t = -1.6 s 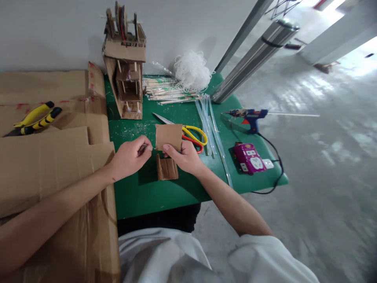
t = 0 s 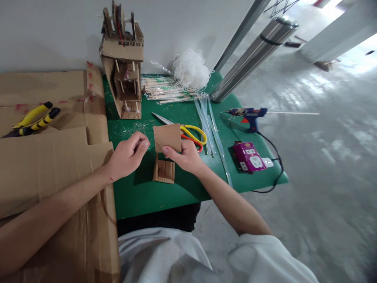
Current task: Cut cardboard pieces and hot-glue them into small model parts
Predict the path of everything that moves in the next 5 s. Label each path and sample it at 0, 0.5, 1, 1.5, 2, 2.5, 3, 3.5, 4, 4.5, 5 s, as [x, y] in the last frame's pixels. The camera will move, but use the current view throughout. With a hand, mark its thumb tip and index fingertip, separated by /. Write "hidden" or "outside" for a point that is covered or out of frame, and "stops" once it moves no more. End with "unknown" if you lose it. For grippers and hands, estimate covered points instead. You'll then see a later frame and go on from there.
flat cardboard square: [167, 138] [165, 141] [157, 139] [156, 133] [162, 137] [161, 137] [158, 141] [157, 142] [157, 137] [161, 135] [162, 137]
left hand: [148, 142]/[145, 147] [152, 148]/[149, 152] [145, 144]/[145, 148] [143, 142]/[142, 148] [138, 137]/[138, 144] [145, 140]/[144, 145] [146, 140]/[146, 143] [145, 140]/[146, 143] [144, 139]/[143, 144] [149, 144]/[148, 139] [151, 149]/[151, 147]
right hand: [162, 149]/[165, 155] [159, 154]/[162, 156] [152, 150]/[160, 155] [154, 146]/[157, 150] [160, 147]/[170, 151] [158, 147]/[170, 152] [157, 151]/[169, 154] [156, 152]/[168, 156] [155, 149]/[164, 153] [157, 137]/[162, 149] [160, 138]/[167, 147]

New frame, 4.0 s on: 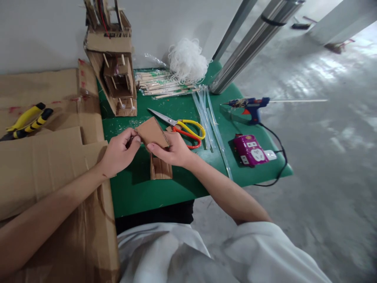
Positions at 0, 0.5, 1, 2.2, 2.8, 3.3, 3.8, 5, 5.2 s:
flat cardboard square: [151, 134] [155, 132] [156, 135] [158, 134] [158, 136] [160, 133] [163, 129] [156, 132] [154, 131]
left hand: [139, 137]/[138, 143] [143, 142]/[143, 137] [146, 147]/[145, 145] [144, 149]/[142, 142] [146, 147]/[144, 147] [139, 139]/[135, 140] [132, 135]/[131, 136] [139, 136]/[137, 137] [136, 134]/[135, 137]
right hand: [149, 147]/[159, 151] [151, 135]/[158, 146] [154, 135]/[162, 144] [159, 135]/[162, 138] [157, 138]/[161, 139] [162, 134]/[163, 134] [165, 130]/[164, 130] [154, 137]/[160, 142] [155, 135]/[162, 141]

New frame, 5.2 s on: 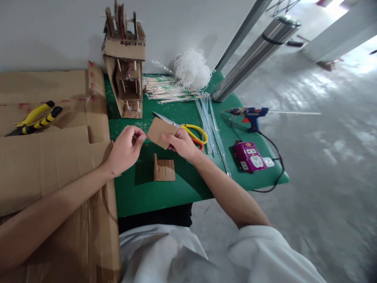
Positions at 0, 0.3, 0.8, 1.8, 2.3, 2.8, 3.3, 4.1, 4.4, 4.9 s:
flat cardboard square: [161, 133] [167, 128] [152, 137] stops
L-shaped corrugated cardboard part: [164, 169] [164, 169] [164, 169] [164, 169] [164, 169] [164, 169] [164, 169] [165, 171] [152, 170] [148, 174]
left hand: [144, 135]/[142, 138] [142, 135]/[141, 136] [147, 139]/[146, 133] [146, 139]/[148, 135] [138, 158]/[138, 159] [141, 152]/[141, 153] [178, 197]/[177, 199] [160, 182]/[165, 156] [146, 177]/[152, 152] [151, 141]/[148, 132]
right hand: [162, 136]/[167, 143] [165, 130]/[171, 139] [158, 135]/[159, 126] [207, 169]/[208, 175] [256, 208]/[256, 216] [250, 217]/[238, 214] [178, 201]/[179, 200] [243, 242]/[233, 232] [284, 162]/[284, 161] [244, 119]/[245, 116]

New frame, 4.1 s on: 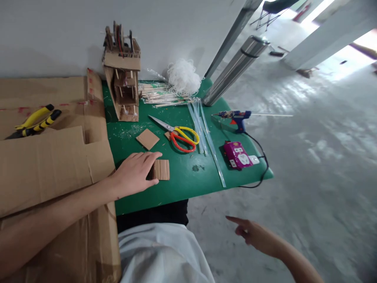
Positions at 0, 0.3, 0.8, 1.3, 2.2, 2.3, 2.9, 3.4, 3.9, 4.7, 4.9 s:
L-shaped corrugated cardboard part: [160, 169] [148, 168] [144, 173] stops
blue hot glue gun: [237, 118] [237, 118] [237, 115] [260, 111] [168, 129] [166, 130] [164, 131] [168, 130] [174, 129] [166, 134] [165, 138]
left hand: [156, 179]/[160, 156] [143, 175]/[149, 152] [147, 141]/[145, 134] [150, 153]/[146, 143] [148, 155]/[141, 139] [148, 155]/[141, 138] [148, 152]/[140, 141] [148, 153]/[139, 143] [140, 140]/[139, 141] [139, 143]/[139, 144] [144, 146]/[140, 145]
right hand: [235, 235]/[227, 227] [265, 158]/[266, 157] [231, 121]/[233, 119] [251, 120]/[249, 122] [163, 139]/[173, 140] [161, 139]/[171, 139] [160, 141]/[167, 141] [162, 139]/[170, 142] [166, 139]/[173, 146] [163, 139]/[168, 141] [165, 142]/[167, 141]

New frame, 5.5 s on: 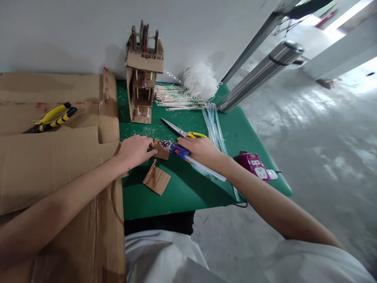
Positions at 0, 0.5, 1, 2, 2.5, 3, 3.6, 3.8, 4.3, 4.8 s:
blue hot glue gun: [177, 149] [178, 146] [178, 146] [176, 149] [176, 150] [180, 144] [187, 135] [193, 133] [192, 135] [188, 137]
left hand: [156, 151]/[151, 148] [156, 152]/[151, 149] [156, 152]/[151, 148] [156, 151]/[151, 148] [157, 151]/[151, 149] [156, 151]/[151, 149] [154, 147]/[153, 146] [161, 157]/[153, 146] stops
right hand: [181, 150]/[179, 149] [179, 150]/[180, 148] [180, 150]/[181, 149] [180, 150]/[180, 150] [180, 150]/[179, 150] [177, 149]/[181, 149] [178, 144]/[185, 151] [183, 143]/[188, 151] [182, 147]/[190, 151] [184, 149]/[193, 152]

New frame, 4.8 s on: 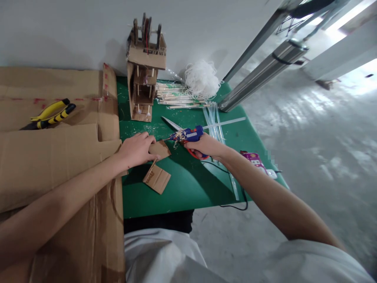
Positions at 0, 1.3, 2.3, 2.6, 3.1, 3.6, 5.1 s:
right hand: [184, 147]/[194, 151] [185, 148]/[194, 151] [185, 147]/[193, 149] [185, 148]/[193, 150] [186, 149]/[194, 152] [187, 150]/[196, 153] [190, 152]/[197, 154]

